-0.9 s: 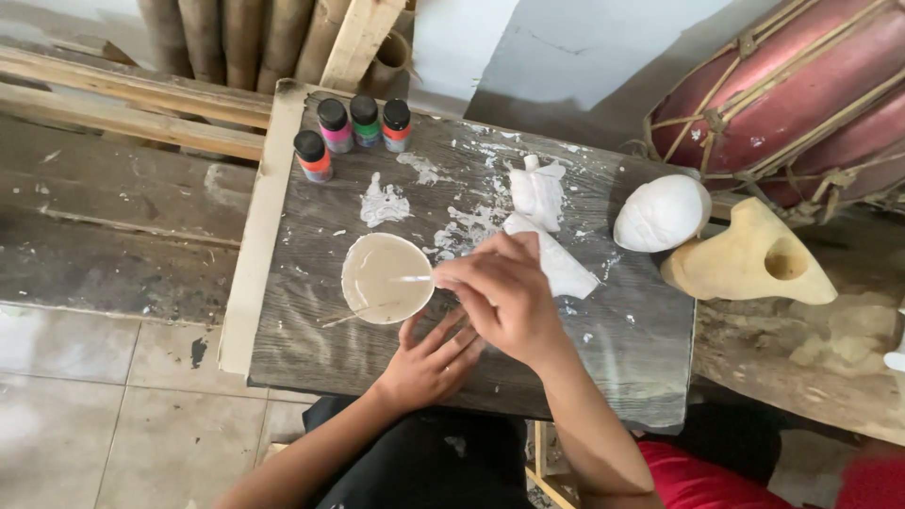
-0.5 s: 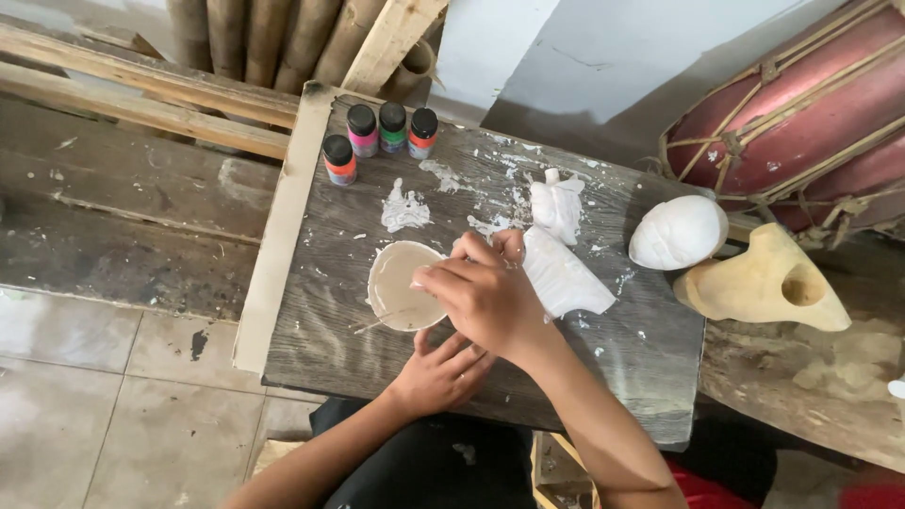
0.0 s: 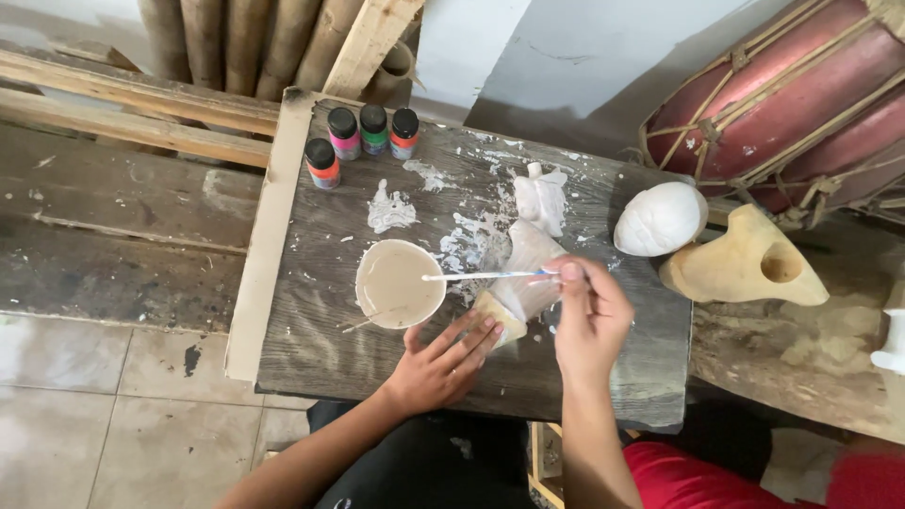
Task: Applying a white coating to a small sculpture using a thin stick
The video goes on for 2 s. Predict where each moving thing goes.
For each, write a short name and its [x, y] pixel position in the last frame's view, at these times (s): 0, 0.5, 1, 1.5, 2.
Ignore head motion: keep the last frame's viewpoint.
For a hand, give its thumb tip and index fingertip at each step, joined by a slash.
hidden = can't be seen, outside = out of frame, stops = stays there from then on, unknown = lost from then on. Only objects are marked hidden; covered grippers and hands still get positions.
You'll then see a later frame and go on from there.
thin white-coated brush with blue handle: [495, 276] [592, 326] [611, 320] [580, 341] [575, 347]
right hand: [569, 266]/[550, 259] [667, 351]/[642, 349] [675, 364]/[652, 355] [644, 373]/[625, 367] [644, 383]/[621, 376]

